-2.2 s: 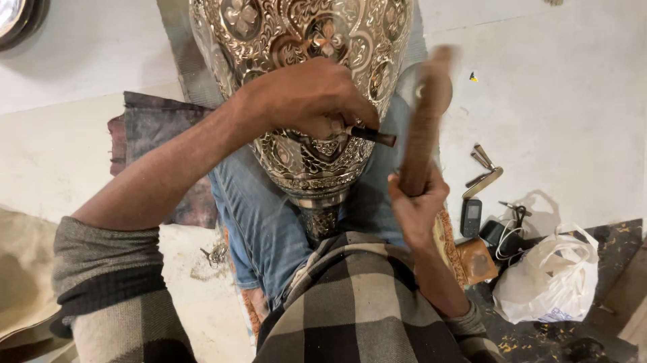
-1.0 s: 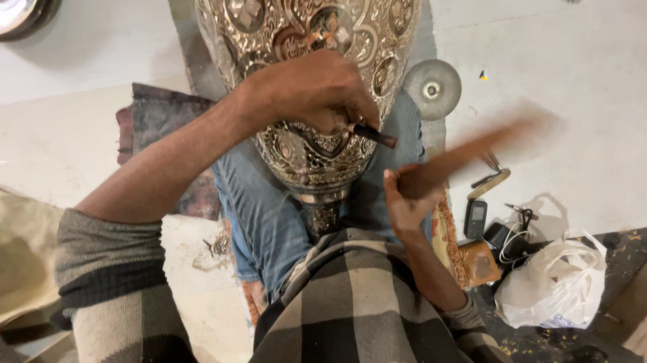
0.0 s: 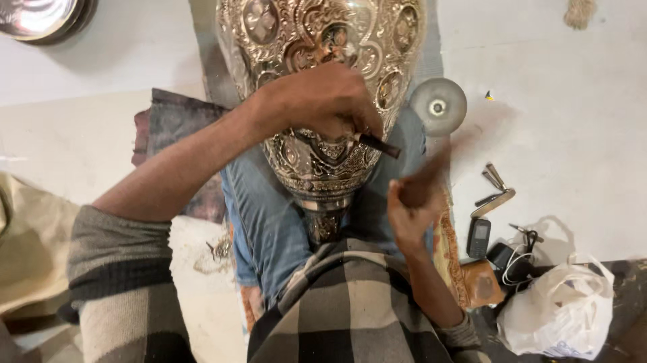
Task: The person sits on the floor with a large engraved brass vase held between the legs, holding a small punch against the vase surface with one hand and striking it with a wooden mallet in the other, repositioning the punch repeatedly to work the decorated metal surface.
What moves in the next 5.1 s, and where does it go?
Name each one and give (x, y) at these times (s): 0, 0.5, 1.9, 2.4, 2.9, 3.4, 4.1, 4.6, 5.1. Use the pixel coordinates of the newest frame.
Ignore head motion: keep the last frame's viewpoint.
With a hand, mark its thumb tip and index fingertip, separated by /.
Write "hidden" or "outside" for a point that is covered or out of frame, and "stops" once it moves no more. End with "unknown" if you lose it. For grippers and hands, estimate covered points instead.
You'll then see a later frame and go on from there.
small dark metal punch: (372, 142) (375, 136) (370, 130) (369, 134) (368, 131) (365, 129) (361, 134) stops
long wooden mallet stick: (445, 163) (491, 167) (404, 154) (409, 144) (415, 141) (448, 147) (398, 129) (441, 149) (398, 132)
left hand: (349, 119)/(376, 136) (348, 118)/(379, 125) (354, 116)/(377, 120) (346, 119)/(374, 126) (341, 111)/(379, 121) (330, 120)/(371, 119) (336, 112)/(367, 120) (328, 117)/(364, 124) (335, 112)/(366, 123)
right hand: (397, 179)/(409, 180) (394, 177)/(408, 177) (370, 198)/(384, 189) (373, 183)/(392, 175) (372, 187)/(385, 179) (382, 186)/(395, 183) (380, 177)/(392, 176) (380, 176)/(395, 170) (380, 175)/(391, 175)

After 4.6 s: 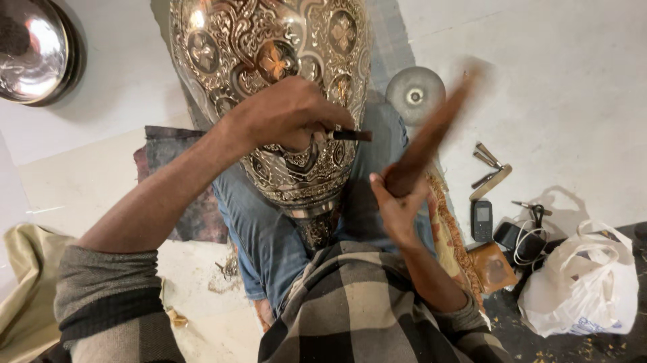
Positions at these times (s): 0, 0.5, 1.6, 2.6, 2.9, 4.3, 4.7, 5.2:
small dark metal punch: (344, 134) (344, 135) (345, 135) (210, 168) (211, 210) (300, 122) (301, 126) (305, 131)
long wooden mallet stick: (430, 136) (384, 126) (418, 133) (411, 147) (420, 120) (294, 75) (274, 79) (300, 105)
left hand: (309, 123)/(344, 125) (315, 118)/(346, 124) (313, 113)/(347, 124) (223, 165)/(214, 155) (215, 199)/(205, 195) (284, 134)/(292, 112) (283, 134)/(290, 113) (284, 140)/(293, 112)
right hand: (373, 172)/(387, 165) (374, 172)/(384, 170) (369, 173)/(379, 169) (380, 193)/(388, 183) (388, 183)/(397, 165) (408, 145)/(404, 112) (402, 140)/(396, 107) (396, 146)/(397, 113)

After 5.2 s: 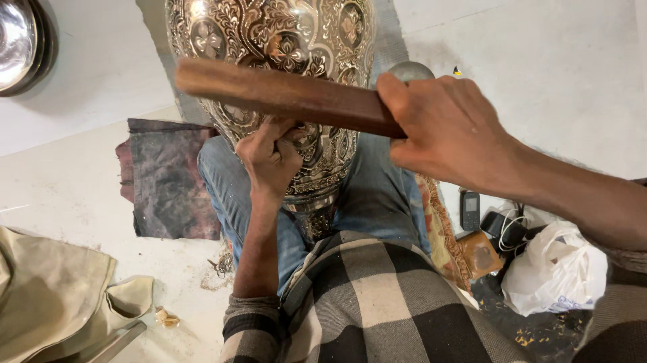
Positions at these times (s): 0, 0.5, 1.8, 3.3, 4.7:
small dark metal punch: (300, 125) (301, 119) (306, 119) (302, 105) (299, 100)
long wooden mallet stick: (298, 99) (279, 75) (316, 91) (320, 40) (341, 30)
left hand: (278, 133)/(288, 105) (279, 130)/(288, 105) (282, 129)/(297, 104) (280, 117)/(288, 94) (279, 113)/(289, 86)
right hand: (394, 140)/(396, 107) (395, 139)/(396, 104) (399, 142)/(403, 112) (385, 126)/(388, 99) (393, 117)/(400, 96)

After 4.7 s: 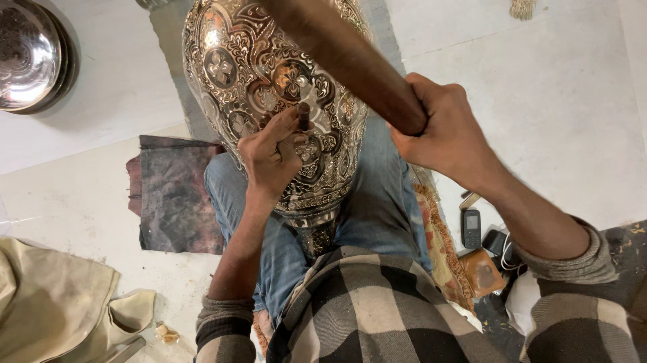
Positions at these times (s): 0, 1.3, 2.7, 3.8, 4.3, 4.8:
small dark metal punch: (303, 119) (302, 116) (307, 122) (314, 118) (314, 123) (201, 157)
long wooden mallet stick: (344, 55) (321, 46) (301, 89) (326, 48) (300, 86) (401, 104)
left hand: (283, 131)/(294, 106) (283, 126)/(292, 102) (284, 129)/(296, 104) (289, 132)/(305, 105) (288, 137)/(308, 103) (220, 159)/(194, 146)
right hand: (393, 136)/(400, 117) (375, 119)/(385, 95) (385, 133)/(387, 108) (386, 132)/(384, 107) (384, 132)/(383, 102) (374, 171)/(384, 160)

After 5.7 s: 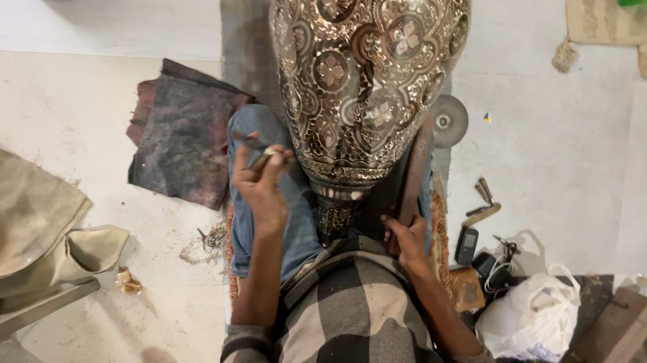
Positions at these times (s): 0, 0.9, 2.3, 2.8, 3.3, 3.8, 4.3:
long wooden mallet stick: (412, 182) (335, 142) (323, 147) (313, 141) (314, 141) (313, 130) (296, 109)
left hand: (277, 150)/(258, 132) (322, 150)/(320, 135) (309, 163)/(313, 163) (311, 155)/(316, 146) (311, 160)/(318, 151) (310, 151)/(308, 134) (309, 159)/(318, 140)
right hand: (380, 209)/(387, 206) (427, 195)/(415, 158) (421, 177)/(417, 156) (426, 172)/(421, 151) (435, 181)/(433, 156) (429, 170)/(417, 139) (407, 155)/(407, 125)

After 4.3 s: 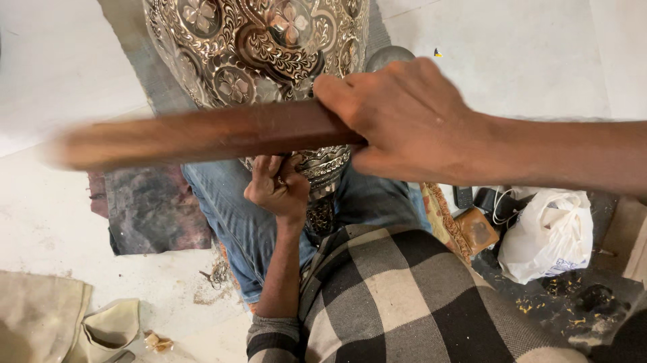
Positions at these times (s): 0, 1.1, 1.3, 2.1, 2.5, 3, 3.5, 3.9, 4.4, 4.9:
long wooden mallet stick: (227, 133) (273, 170) (229, 195) (228, 201) (228, 203) (259, 184) (269, 181) (269, 169) (274, 170) (232, 169)
left hand: (276, 165)/(276, 144) (285, 173)/(283, 170) (291, 167)/(290, 170) (298, 166)/(292, 166) (298, 163)/(291, 163) (297, 163)/(286, 161) (300, 158)/(285, 153) (287, 167)/(291, 174) (292, 162)/(294, 177) (285, 166)/(285, 173)
right hand: (358, 133)/(345, 105) (366, 148)/(356, 123) (350, 161)/(334, 138) (327, 139)/(326, 129) (322, 140)/(326, 127) (335, 150)/(336, 136) (333, 143)/(351, 135) (331, 139)/(351, 128) (333, 141)/(356, 131) (360, 160)/(333, 136)

